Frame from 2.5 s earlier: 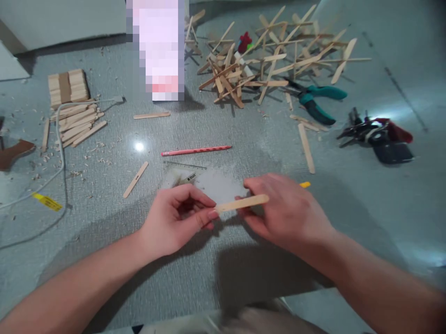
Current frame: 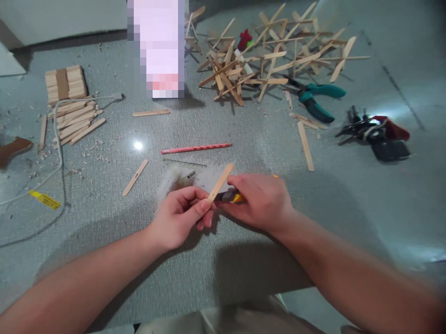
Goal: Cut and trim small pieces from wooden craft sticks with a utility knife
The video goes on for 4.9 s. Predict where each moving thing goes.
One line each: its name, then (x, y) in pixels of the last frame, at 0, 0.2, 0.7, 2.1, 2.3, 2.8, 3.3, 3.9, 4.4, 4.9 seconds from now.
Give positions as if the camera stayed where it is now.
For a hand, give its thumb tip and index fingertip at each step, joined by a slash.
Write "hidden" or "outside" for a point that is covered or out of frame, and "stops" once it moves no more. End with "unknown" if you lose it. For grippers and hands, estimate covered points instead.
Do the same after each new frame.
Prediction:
wooden craft stick: (217, 187) (214, 183) (213, 183) (213, 187) (218, 191) (213, 185) (218, 188) (225, 198) (226, 203) (223, 205)
yellow and black utility knife: (240, 196) (240, 193) (242, 194) (236, 196) (239, 197) (264, 193) (258, 199) (262, 200) (260, 209) (263, 207)
left hand: (217, 198)/(208, 211) (214, 196)/(206, 208) (213, 198)/(207, 208) (209, 203)/(201, 208) (199, 198)/(193, 203) (214, 201)/(206, 200) (215, 206)/(208, 200) (213, 209)/(209, 206) (216, 212)/(211, 210) (219, 219)/(220, 210)
right hand: (215, 202)/(226, 188) (223, 209)/(224, 188) (225, 205)/(227, 186) (231, 197)/(226, 194) (239, 192)/(235, 193) (256, 189)/(251, 190) (249, 199)/(238, 191) (248, 198)/(240, 188) (248, 203)/(238, 199) (246, 203)/(240, 192)

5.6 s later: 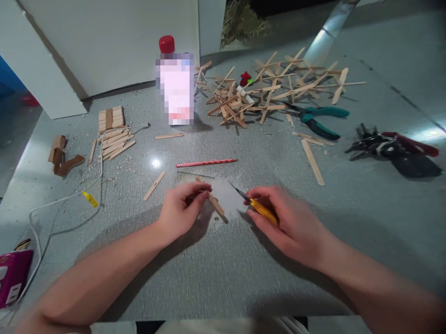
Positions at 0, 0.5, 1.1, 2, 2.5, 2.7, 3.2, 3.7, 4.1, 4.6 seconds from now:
wooden craft stick: (211, 198) (213, 196) (212, 192) (211, 191) (211, 191) (212, 189) (207, 188) (215, 187) (215, 190) (212, 191)
yellow and black utility knife: (259, 208) (260, 202) (244, 215) (243, 218) (237, 220) (240, 217) (247, 216) (261, 209) (258, 211) (244, 216)
left hand: (208, 196)/(210, 191) (204, 198)/(208, 202) (203, 197)/(205, 201) (202, 197)/(205, 201) (204, 201)/(204, 199) (201, 206)/(204, 202) (200, 197)/(201, 199) (211, 196)/(211, 190) (208, 195)/(210, 194) (206, 199)/(208, 199)
right hand: (253, 210)/(248, 202) (255, 208)/(246, 199) (252, 223)/(234, 204) (252, 226)/(233, 208) (244, 228)/(228, 211) (245, 224)/(229, 207) (254, 226)/(233, 206) (268, 221)/(249, 199) (266, 221)/(248, 200) (253, 225)/(234, 206)

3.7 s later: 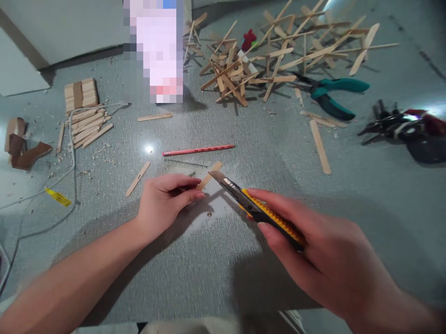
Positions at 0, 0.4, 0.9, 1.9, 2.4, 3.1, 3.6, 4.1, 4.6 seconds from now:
yellow and black utility knife: (259, 209) (256, 210) (239, 214) (237, 215) (231, 216) (226, 212) (221, 204) (222, 210) (222, 209)
left hand: (201, 192)/(201, 184) (198, 189)/(199, 189) (196, 194)/(198, 194) (198, 197)/(199, 193) (192, 195)/(195, 194) (193, 187)/(191, 199) (192, 187)/(190, 198) (193, 185)/(189, 190) (200, 187)/(195, 180)
right hand: (267, 222)/(246, 196) (264, 222)/(244, 197) (249, 224)/(227, 203) (247, 225)/(226, 202) (240, 229)/(222, 207) (240, 222)/(218, 202) (229, 215)/(211, 194) (230, 223)/(214, 197) (229, 221)/(212, 196)

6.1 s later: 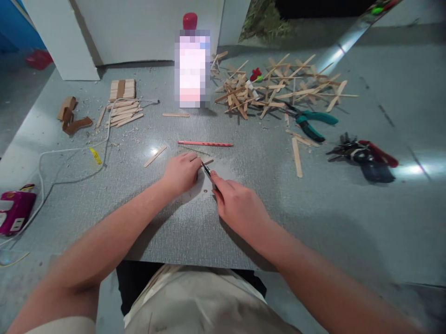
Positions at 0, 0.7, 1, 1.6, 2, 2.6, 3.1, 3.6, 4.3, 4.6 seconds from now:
yellow and black utility knife: (213, 181) (216, 182) (216, 182) (214, 182) (214, 179) (215, 183) (213, 180) (220, 176) (223, 179) (223, 181)
left hand: (203, 171)/(201, 163) (196, 166)/(197, 167) (198, 164)/(197, 167) (195, 165)/(196, 170) (195, 165)/(196, 171) (194, 165)/(197, 168) (194, 167)/(197, 170) (195, 163)/(197, 169) (199, 164)/(198, 172) (200, 165)/(201, 168)
right hand: (218, 191)/(210, 174) (220, 192)/(212, 175) (221, 192)/(212, 174) (223, 195)/(212, 176) (223, 191)/(211, 174) (220, 195)/(213, 177) (220, 188)/(210, 172) (223, 188)/(218, 171) (227, 190)/(221, 173) (227, 191)/(220, 176)

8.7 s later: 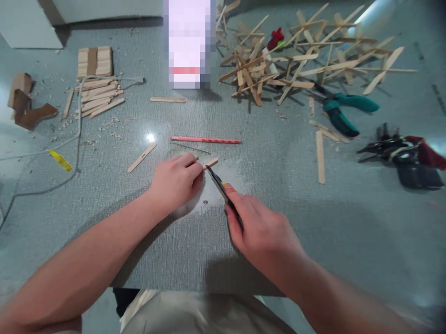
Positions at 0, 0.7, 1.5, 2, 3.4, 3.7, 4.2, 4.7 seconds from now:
wooden craft stick: (208, 165) (208, 164) (207, 163) (206, 163) (207, 161) (207, 161) (207, 162) (220, 180)
yellow and black utility knife: (225, 193) (225, 192) (226, 192) (224, 190) (222, 187) (219, 184) (237, 179) (244, 159)
left hand: (199, 171)/(196, 177) (199, 171)/(196, 176) (196, 167)/(192, 177) (198, 168)/(194, 176) (199, 167)/(194, 179) (197, 166)/(195, 178) (200, 165)/(199, 171) (213, 182)/(211, 182)
right hand: (230, 207)/(224, 187) (230, 206)/(223, 187) (231, 208)/(224, 188) (232, 206)/(223, 188) (232, 201)/(219, 182) (226, 196)/(216, 178) (238, 191)/(237, 169) (231, 173)/(246, 151)

